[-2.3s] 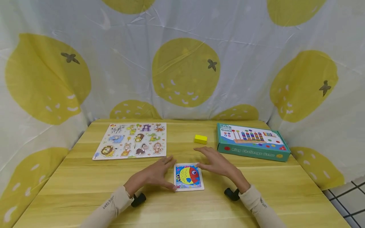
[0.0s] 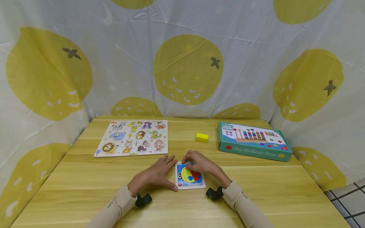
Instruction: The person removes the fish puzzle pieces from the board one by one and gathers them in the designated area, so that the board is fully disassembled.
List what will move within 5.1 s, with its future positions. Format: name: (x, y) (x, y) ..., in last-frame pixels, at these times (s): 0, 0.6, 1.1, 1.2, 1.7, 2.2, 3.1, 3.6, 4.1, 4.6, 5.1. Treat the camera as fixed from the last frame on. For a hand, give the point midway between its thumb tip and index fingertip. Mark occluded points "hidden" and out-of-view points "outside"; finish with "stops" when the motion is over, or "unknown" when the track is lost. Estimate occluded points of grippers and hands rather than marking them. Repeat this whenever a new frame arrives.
blue corner puzzle piece: (182, 167) (182, 168) (182, 167) (182, 167) (181, 167) (181, 167) (200, 161) (212, 165) (212, 167) hidden hidden
right hand: (180, 167) (180, 167) (180, 167) (181, 167) (180, 165) (179, 165) (199, 158) (211, 163) (206, 161) (188, 164) (186, 168)

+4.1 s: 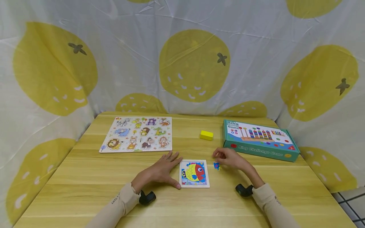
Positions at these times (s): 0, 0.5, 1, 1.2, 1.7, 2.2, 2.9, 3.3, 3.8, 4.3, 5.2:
right hand: (211, 160) (193, 162) (190, 167) (190, 166) (190, 166) (190, 166) (192, 166) (191, 165) (190, 165) (190, 164) (191, 159)

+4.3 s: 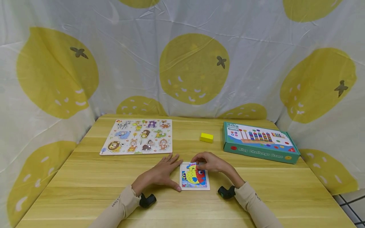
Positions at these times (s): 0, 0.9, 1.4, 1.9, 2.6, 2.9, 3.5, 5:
yellow, blue and red edge puzzle piece: (193, 166) (192, 163) (193, 163) (193, 162) (198, 158) (209, 155) (229, 165) (226, 168)
right hand: (190, 166) (191, 161) (191, 161) (191, 161) (197, 157) (208, 155) (228, 164) (224, 161)

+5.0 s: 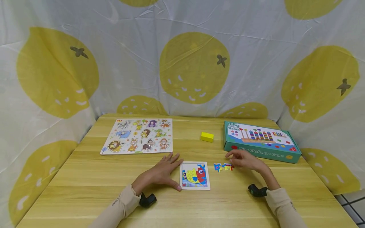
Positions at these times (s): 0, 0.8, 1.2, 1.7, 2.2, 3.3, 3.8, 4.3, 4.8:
blue and red corner puzzle piece: (202, 167) (201, 167) (202, 167) (201, 167) (202, 167) (201, 167) (201, 166) (202, 162) (211, 159)
right hand: (225, 160) (198, 167) (198, 168) (198, 170) (197, 170) (196, 167) (196, 166) (197, 162) (207, 159)

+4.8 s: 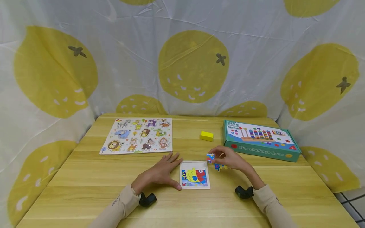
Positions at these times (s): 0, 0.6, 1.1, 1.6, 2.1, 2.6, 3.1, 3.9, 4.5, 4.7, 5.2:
blue and red corner puzzle piece: (210, 158) (232, 161) (239, 166) stops
right hand: (207, 158) (228, 160) (237, 166) (237, 166) (237, 166) (237, 166) (235, 164) (201, 165) (187, 171) (187, 173) (187, 174)

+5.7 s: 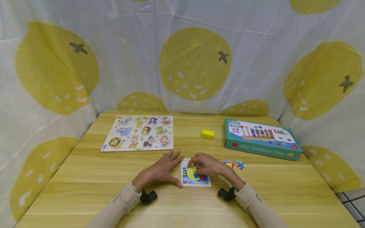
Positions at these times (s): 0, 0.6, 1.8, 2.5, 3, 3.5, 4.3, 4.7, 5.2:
yellow fish-tail puzzle piece: (188, 172) (188, 171) (193, 167) (213, 168) (221, 174) stops
right hand: (187, 172) (186, 171) (192, 166) (212, 168) (221, 173) (222, 174) (221, 175) (221, 174) (200, 165)

